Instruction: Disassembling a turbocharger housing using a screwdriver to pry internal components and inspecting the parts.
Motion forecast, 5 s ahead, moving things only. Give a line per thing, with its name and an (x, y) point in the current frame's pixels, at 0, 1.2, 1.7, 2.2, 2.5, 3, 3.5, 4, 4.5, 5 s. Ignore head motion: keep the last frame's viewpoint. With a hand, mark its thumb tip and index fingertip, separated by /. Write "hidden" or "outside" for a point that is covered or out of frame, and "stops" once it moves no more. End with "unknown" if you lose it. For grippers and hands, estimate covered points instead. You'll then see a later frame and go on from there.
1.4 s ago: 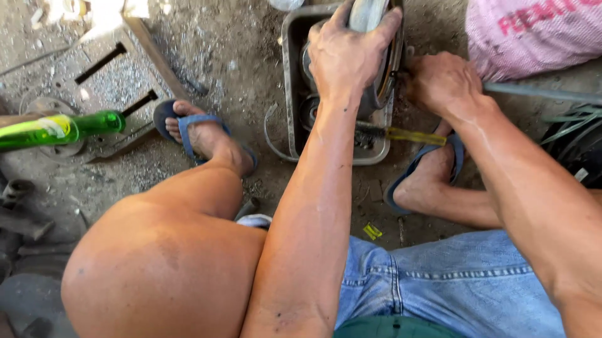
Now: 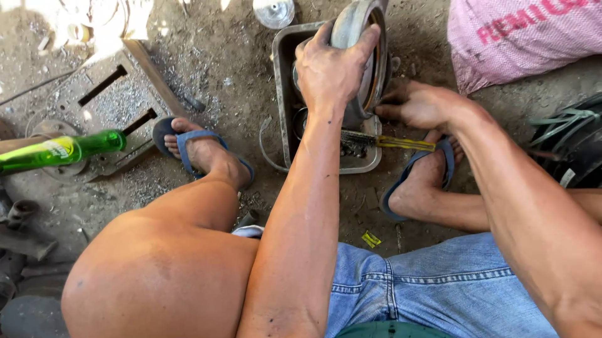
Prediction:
round metal turbocharger housing: (362, 54) (369, 55) (367, 55) (370, 50) (369, 54) (374, 36) (365, 59) (365, 66) stops
long thin hacksaw blade: hidden (526, 91) (528, 97) (524, 91) (532, 93) (520, 121) (506, 127) (494, 132) (484, 136) (477, 138)
left hand: (374, 26)/(333, 20) (374, 25)/(334, 19) (373, 26)/(330, 22) (376, 24)/(335, 17) (377, 24)/(333, 19) (382, 16)/(346, 19) (376, 32)/(337, 23) (374, 29)/(327, 28) (366, 25)/(322, 38) (367, 24)/(323, 41)
right hand: (379, 106)/(377, 106) (380, 96)/(390, 98) (388, 98)/(397, 104) (384, 100)/(389, 97) (387, 98)/(397, 101) (376, 98)/(391, 97) (359, 106)/(366, 107) (374, 106)/(372, 109) (378, 106)/(375, 107) (376, 105)/(376, 105)

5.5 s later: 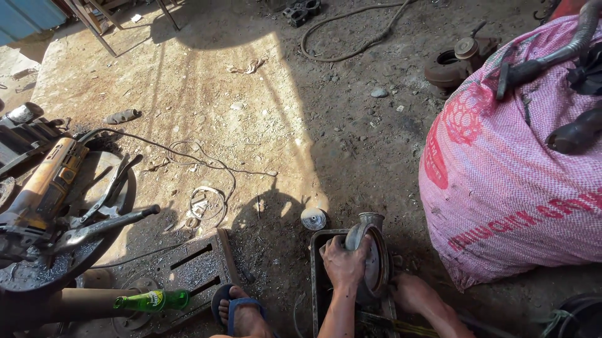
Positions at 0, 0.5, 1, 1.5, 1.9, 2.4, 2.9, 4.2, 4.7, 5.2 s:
long thin hacksaw blade: (480, 325) (486, 312) (486, 306) (485, 301) (482, 308) (479, 317) (489, 303) hidden hidden hidden
right hand: (390, 290)/(391, 292) (396, 286)/(395, 289) (391, 277)/(392, 278) (390, 278)/(392, 280) (386, 286)/(388, 285) (391, 272)/(391, 275) (389, 284)/(391, 284) unknown

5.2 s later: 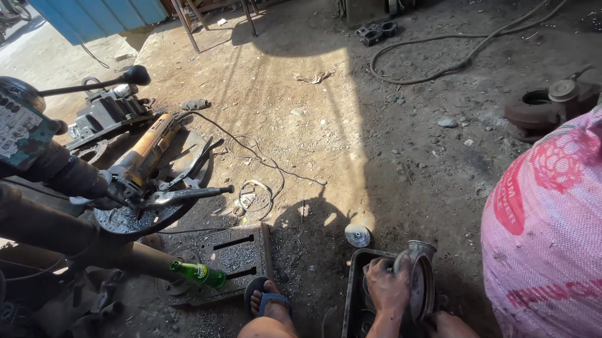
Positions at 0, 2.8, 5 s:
left hand: (406, 257)/(395, 269) (393, 253)/(385, 258) (402, 254)/(390, 260)
right hand: (423, 324)/(420, 323) (432, 333)/outside (425, 331)/outside

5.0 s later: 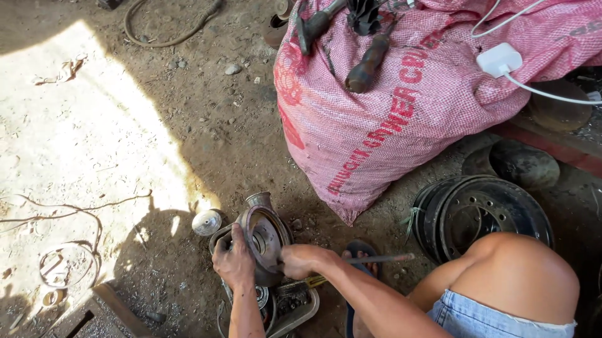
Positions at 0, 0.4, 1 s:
long thin hacksaw blade: (369, 259) (374, 256) (360, 232)
left hand: (233, 226)/(233, 235) (227, 229)/(224, 237) (226, 239)/(228, 237)
right hand: (291, 267)/(296, 273) (292, 266)/(293, 275) (268, 223)/(267, 220)

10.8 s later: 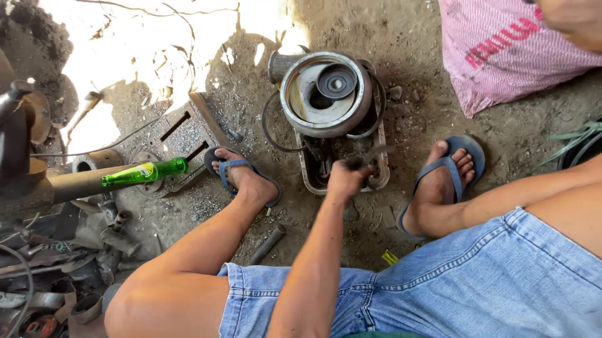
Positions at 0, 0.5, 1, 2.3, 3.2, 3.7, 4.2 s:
long thin hacksaw blade: hidden hidden (250, 113) (208, 197) (210, 195) (213, 188) (208, 193)
curved metal retaining ring: (369, 157) (248, 172) (174, 191) (211, 218) (213, 216) (230, 200) (218, 202)
left hand: (374, 168)/(364, 162) (253, 160)/(247, 156) (182, 198)/(178, 197) (213, 216)/(209, 207) (212, 213)/(209, 204) (231, 202)/(224, 193) (219, 208)/(215, 198)

